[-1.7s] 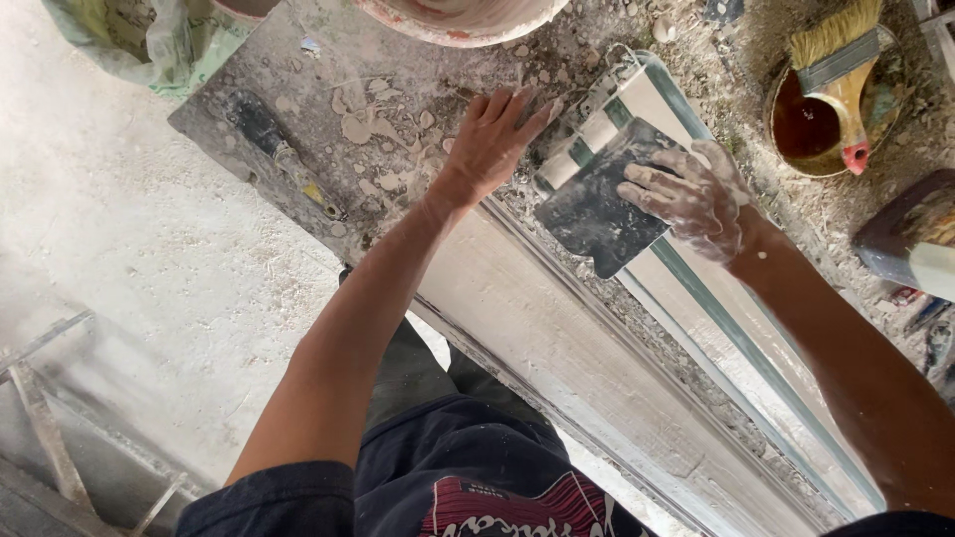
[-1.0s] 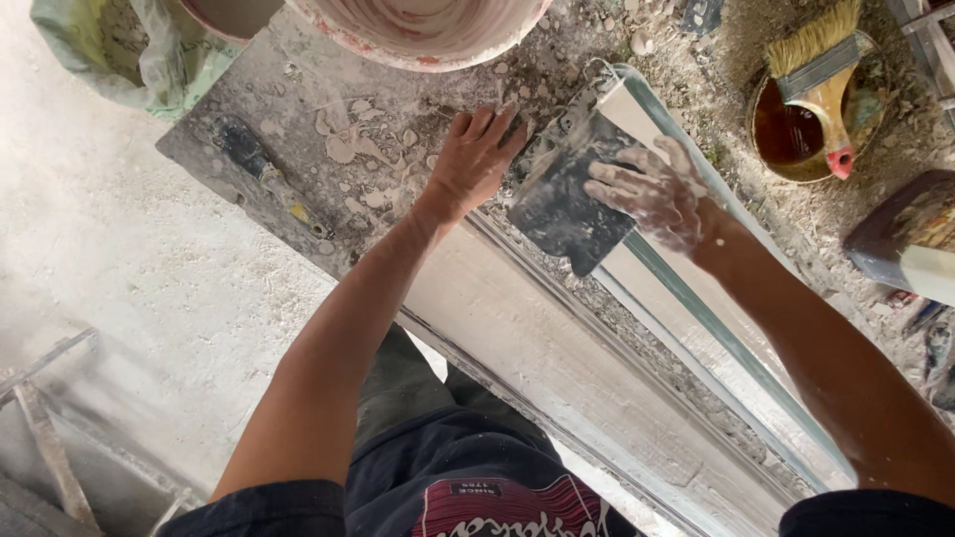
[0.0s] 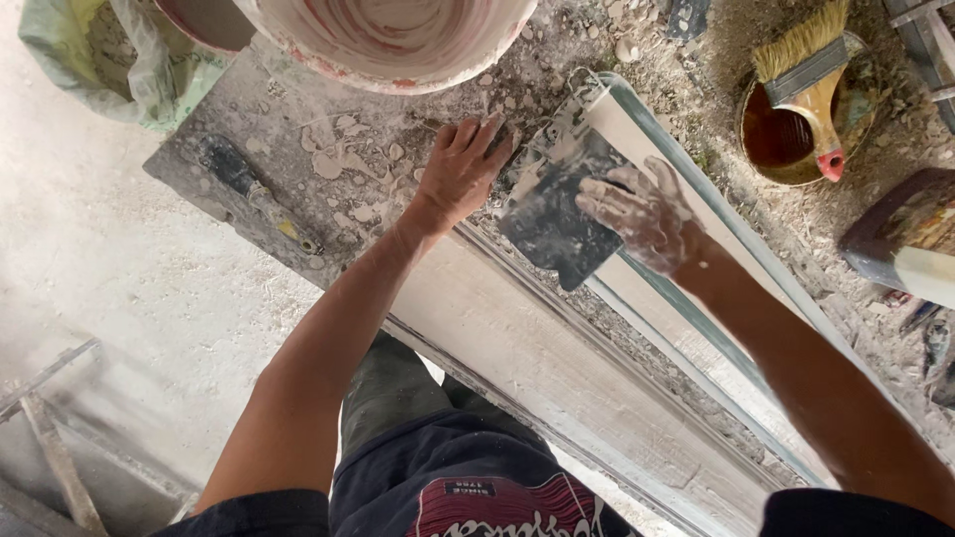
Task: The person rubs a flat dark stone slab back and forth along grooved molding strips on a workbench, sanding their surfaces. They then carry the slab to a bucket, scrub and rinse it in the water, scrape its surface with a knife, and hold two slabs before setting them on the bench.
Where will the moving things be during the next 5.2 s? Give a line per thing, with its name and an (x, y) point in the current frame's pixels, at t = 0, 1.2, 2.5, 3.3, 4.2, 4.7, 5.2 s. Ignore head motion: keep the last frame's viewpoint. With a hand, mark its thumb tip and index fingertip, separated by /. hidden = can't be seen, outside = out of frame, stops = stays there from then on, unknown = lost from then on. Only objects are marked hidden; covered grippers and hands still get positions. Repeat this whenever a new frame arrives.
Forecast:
dark flat slab with a notched corner: (570, 209) (605, 164) (570, 215) (855, 307) (431, 247) (115, 166) (235, 42)
left hand: (486, 159)/(515, 133) (542, 108)/(566, 76) (488, 195)/(509, 164) (396, 264)/(394, 245) (225, 274)/(225, 255) outside (136, 56)/(153, 37)
right hand: (619, 220)/(584, 199) (663, 158)/(628, 152) (650, 183)/(623, 175) (833, 332)/(839, 324) (442, 286)/(449, 278) (113, 183)/(120, 184) (222, 40)/(232, 33)

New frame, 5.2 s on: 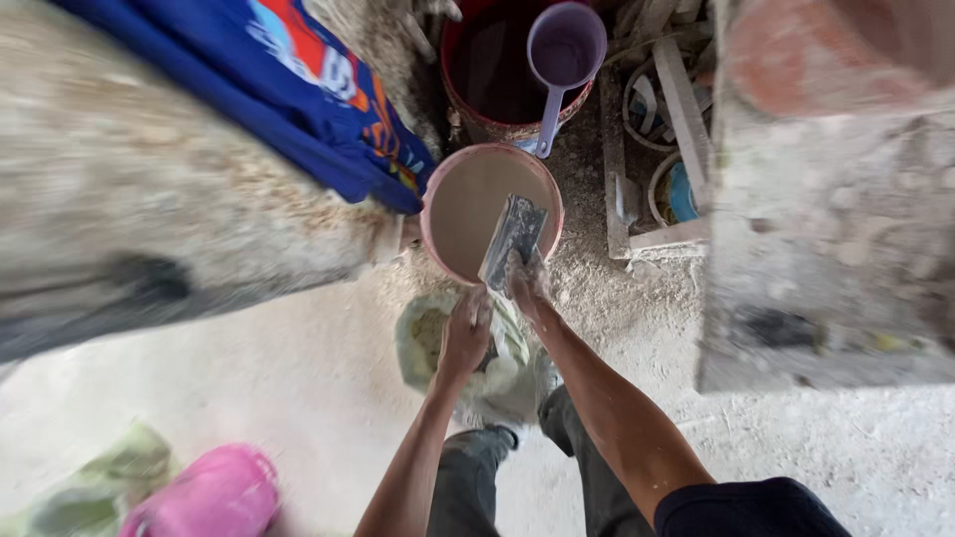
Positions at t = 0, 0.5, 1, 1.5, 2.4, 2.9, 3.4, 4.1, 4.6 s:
dark flat slab with a notched corner: (513, 245) (498, 230) (508, 192) (492, 197) (481, 225) (496, 222) (480, 222) (509, 223) (527, 223)
left hand: (483, 307)/(480, 285) (499, 193)/(493, 179) (507, 190)/(495, 177) (491, 196)/(478, 191) (480, 183)/(474, 181) (490, 203)/(484, 190) (477, 176)/(470, 175) (497, 181)/(456, 177) (501, 184)/(488, 179)
right hand: (508, 251)/(504, 242) (491, 221)/(488, 214) (501, 184)/(500, 195) (500, 172)/(517, 183) (472, 178)/(488, 184) (496, 151)/(508, 158) (474, 169)/(483, 176) (478, 168)/(475, 178) (474, 218)/(472, 230)

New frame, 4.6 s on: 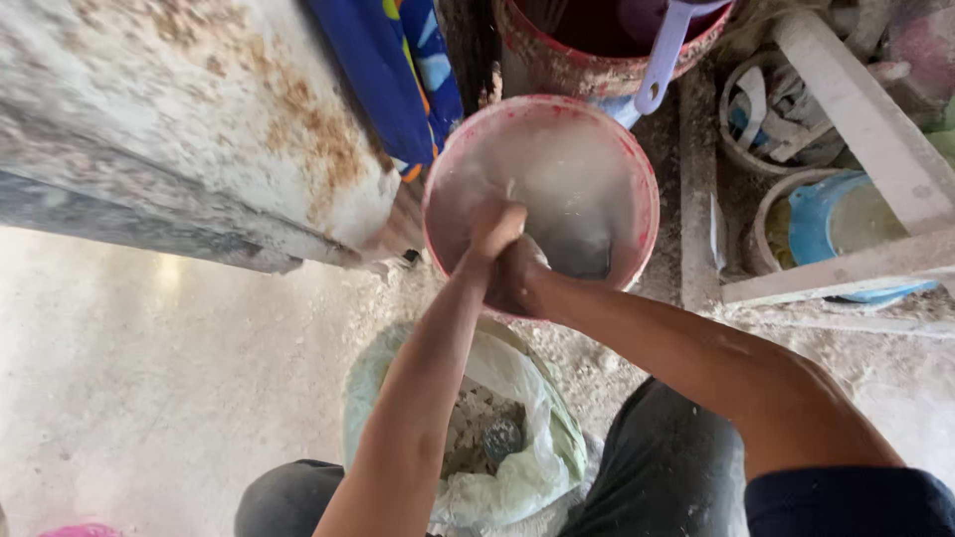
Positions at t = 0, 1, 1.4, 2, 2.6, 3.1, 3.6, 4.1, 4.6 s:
dark flat slab with a notched corner: (575, 251) hidden hidden hidden hidden hidden hidden hidden (545, 257)
left hand: (546, 188)/(526, 184) (545, 169)/(524, 167) (555, 179)/(540, 180) (552, 204)/(548, 208) (571, 177)/(562, 171) (538, 171)/(535, 174) (555, 222)/(555, 187) (535, 221)/(530, 209) (549, 176)/(549, 176)
right hand: (496, 241)/(490, 259) (530, 159)/(526, 160) (534, 181)/(521, 168) (510, 146)/(505, 156) (567, 173)/(540, 180) (509, 165)/(509, 177) (534, 153)/(550, 150) (551, 192)/(564, 196) (554, 200)/(561, 205)

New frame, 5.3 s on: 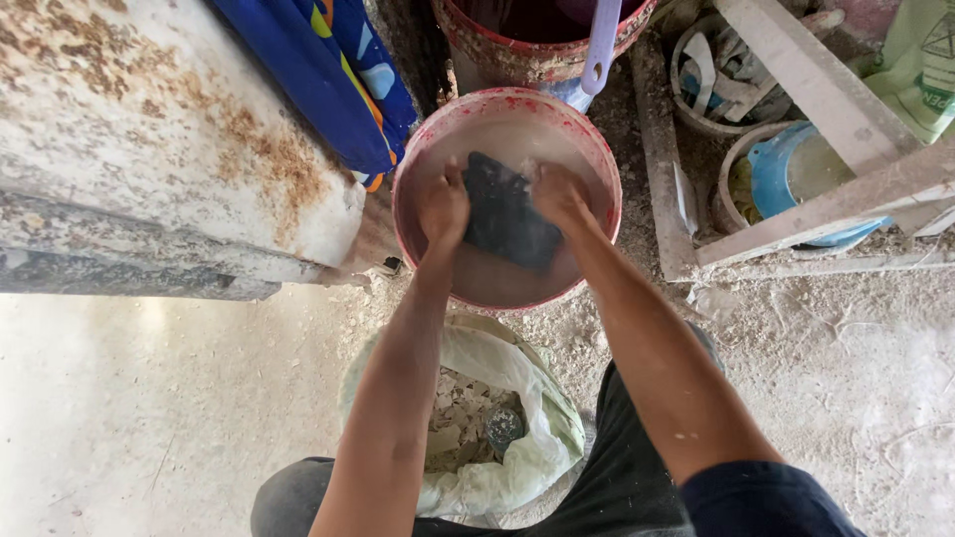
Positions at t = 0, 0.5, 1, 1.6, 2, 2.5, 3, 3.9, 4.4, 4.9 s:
dark flat slab with a notched corner: (507, 212) (509, 196) (517, 224) (505, 222) (541, 240) (516, 226) (531, 174) (499, 217) (454, 200) (550, 274)
left hand: (456, 156)/(459, 177) (474, 156)/(466, 181) (532, 223)/(496, 176) (505, 172)/(514, 173) (544, 177)/(554, 165) (520, 165)/(501, 141) (486, 165)/(463, 151) (466, 157)/(461, 180) (432, 221)/(434, 208) (358, 437)/(347, 446)
right hand: (525, 155)/(539, 172) (544, 145)/(542, 167) (514, 134)/(521, 145) (499, 151)/(520, 152) (552, 137)/(530, 159) (548, 146)/(524, 164) (597, 160)/(575, 164) (485, 187)/(504, 157) (467, 233)/(469, 192) (567, 277)/(556, 263)

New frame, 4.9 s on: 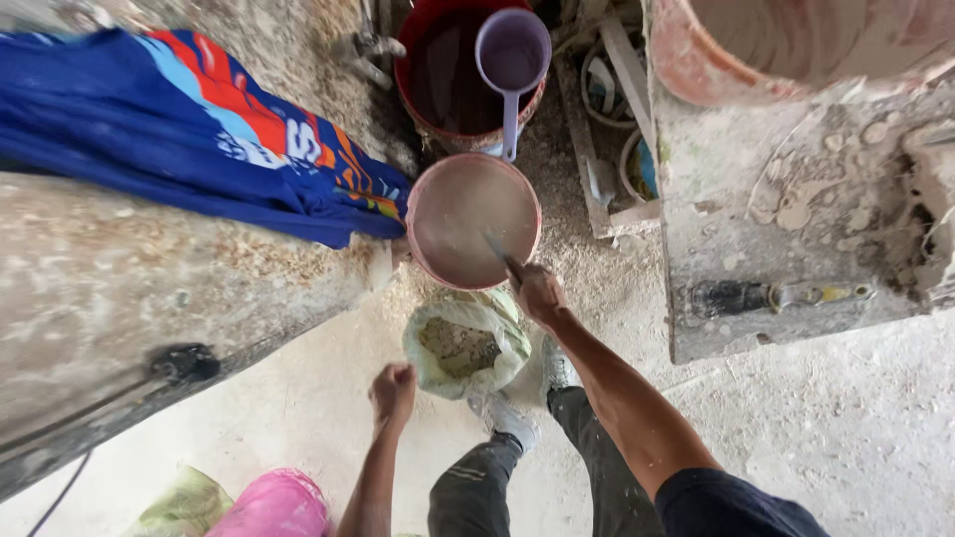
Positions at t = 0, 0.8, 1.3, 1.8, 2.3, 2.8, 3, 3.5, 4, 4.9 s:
dark flat slab with a notched corner: (503, 257) outside outside outside outside outside outside outside stops
left hand: (409, 363)/(404, 369) (447, 462)/(427, 430) (609, 435)/(590, 406) (930, 424)/(908, 395) outside outside/(928, 238) (948, 316)/(895, 310) outside/(923, 248) outside outside
right hand: (511, 259)/(507, 248) outside outside outside outside outside outside outside outside outside

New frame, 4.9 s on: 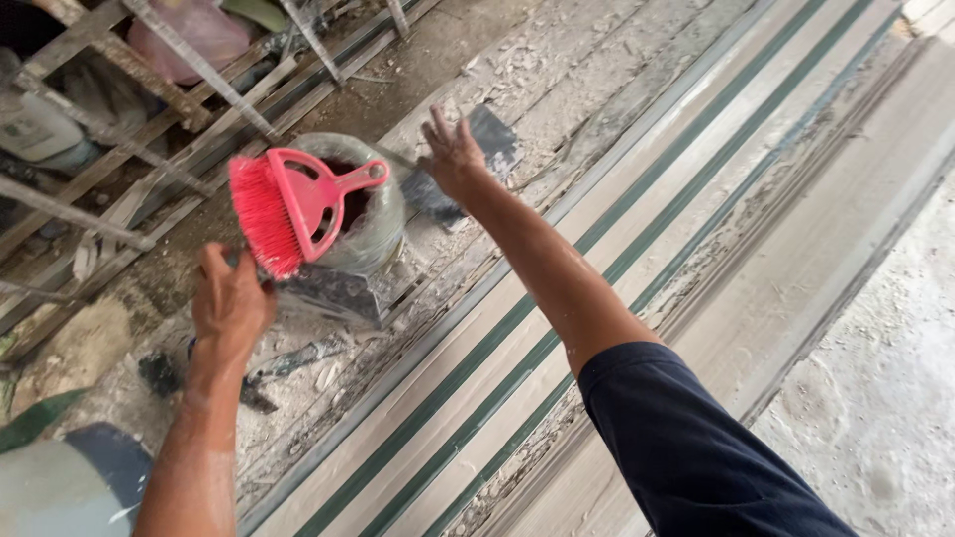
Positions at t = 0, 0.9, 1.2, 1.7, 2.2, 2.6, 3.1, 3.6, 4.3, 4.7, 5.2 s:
dark plaster-streaked slab: (325, 295) (6, 417) outside outside outside outside outside outside outside outside outside
dark plaster-speckled slab: (466, 164) (454, 121) (329, 407) outside outside outside outside outside outside outside outside
left hand: (270, 284)/(253, 250) outside outside outside outside outside outside outside outside outside outside
right hand: (437, 174)/(415, 160) (453, 103)/(457, 105) unknown

